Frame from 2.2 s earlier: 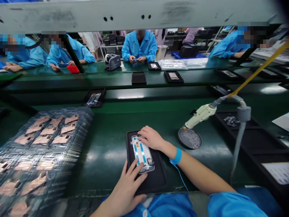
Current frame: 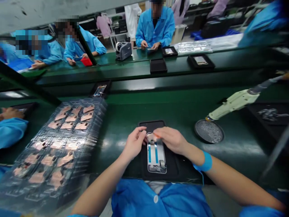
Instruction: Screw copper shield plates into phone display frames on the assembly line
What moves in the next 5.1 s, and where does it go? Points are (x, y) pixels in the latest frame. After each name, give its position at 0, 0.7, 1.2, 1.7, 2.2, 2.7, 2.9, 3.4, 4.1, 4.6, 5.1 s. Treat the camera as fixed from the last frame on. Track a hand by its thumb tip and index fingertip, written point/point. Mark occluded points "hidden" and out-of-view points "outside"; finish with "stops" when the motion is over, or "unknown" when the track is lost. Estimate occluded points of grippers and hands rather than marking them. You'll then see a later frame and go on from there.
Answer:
copper shield plate: (152, 136) (153, 138) (154, 138) (155, 139) (155, 138) (154, 138) (154, 138) (174, 129) stops
left hand: (147, 134)/(148, 131) (151, 155)/(154, 144) (152, 155)/(153, 141) (154, 155)/(154, 139) (154, 155)/(153, 139) (154, 155)/(154, 139) (152, 152)/(152, 138) (171, 141)/(171, 128) (170, 135)/(170, 127) stops
right hand: (160, 137)/(151, 134) (158, 136)/(154, 135) (157, 137)/(153, 135) (160, 149)/(153, 139) (158, 139)/(152, 136) (159, 142)/(151, 138) (160, 143)/(153, 138) (221, 97)/(239, 90) (222, 101)/(226, 100) stops

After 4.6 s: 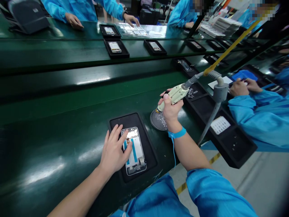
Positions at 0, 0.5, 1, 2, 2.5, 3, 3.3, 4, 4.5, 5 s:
pale green electric screwdriver: (173, 97) (173, 98) (161, 111) (139, 121) (138, 123) (137, 125) (137, 125) (133, 127) (136, 124) (174, 99)
left hand: (130, 141)/(129, 131) (130, 141)/(129, 131) (134, 146)/(135, 135) (135, 147)/(135, 136) (135, 147)/(135, 136) (135, 146)/(135, 138) (135, 147)/(135, 138) (135, 147)/(134, 138) (135, 147)/(135, 137) (143, 185)/(134, 147)
right hand: (165, 94)/(167, 92) (165, 94)/(168, 92) (153, 110)/(153, 103) (128, 123)/(131, 115) (127, 126)/(130, 117) (125, 128)/(129, 119) (124, 128)/(128, 119) (120, 130)/(124, 120) (126, 126)/(129, 116) (172, 97)/(173, 91)

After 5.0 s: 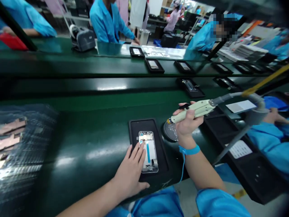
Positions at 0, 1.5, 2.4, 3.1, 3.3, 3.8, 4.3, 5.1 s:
black tray with phone display frame: (148, 149) (118, 67) stops
left hand: (153, 186)/(148, 149) (132, 128)/(136, 130) (134, 125)/(137, 128) stops
right hand: (191, 109)/(192, 105) (128, 123)/(123, 125) (130, 122)/(126, 119) stops

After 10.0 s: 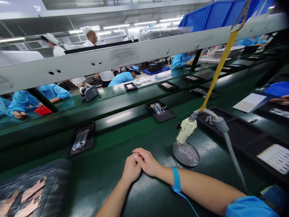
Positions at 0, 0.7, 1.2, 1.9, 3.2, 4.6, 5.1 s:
black tray with phone display frame: (160, 110) (160, 110) (160, 110) (160, 110) (160, 110) (152, 212) (151, 203)
left hand: (142, 158)/(146, 160) (142, 158)/(146, 159) (142, 157)/(146, 160) (142, 157)/(146, 160) (145, 130)/(144, 128) outside unknown
right hand: (136, 156)/(132, 153) (136, 156)/(132, 153) (136, 156)/(132, 153) (136, 156)/(132, 153) (135, 162)/(137, 165) (136, 174)/(139, 176) (137, 173)/(138, 175)

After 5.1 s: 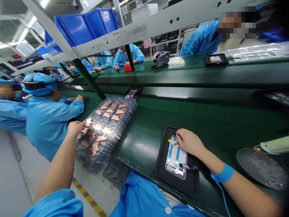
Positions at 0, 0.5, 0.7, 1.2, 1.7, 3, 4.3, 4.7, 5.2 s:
copper shield plate: (90, 123) (91, 121) (97, 118) (180, 135) (179, 140) (179, 142) (178, 141) (180, 141) (180, 141)
pale green electric screwdriver: (275, 146) (275, 146) (275, 146) (275, 146) (275, 146) (275, 146) (275, 146) (275, 146) outside
right hand: (177, 135)/(177, 137) (178, 133)/(177, 136) (184, 131)/(180, 132) (192, 137)/(187, 134) (186, 140)/(181, 139) (182, 156)/(177, 142) (180, 149)/(174, 141) (235, 146)/(231, 138) (280, 124)/outside

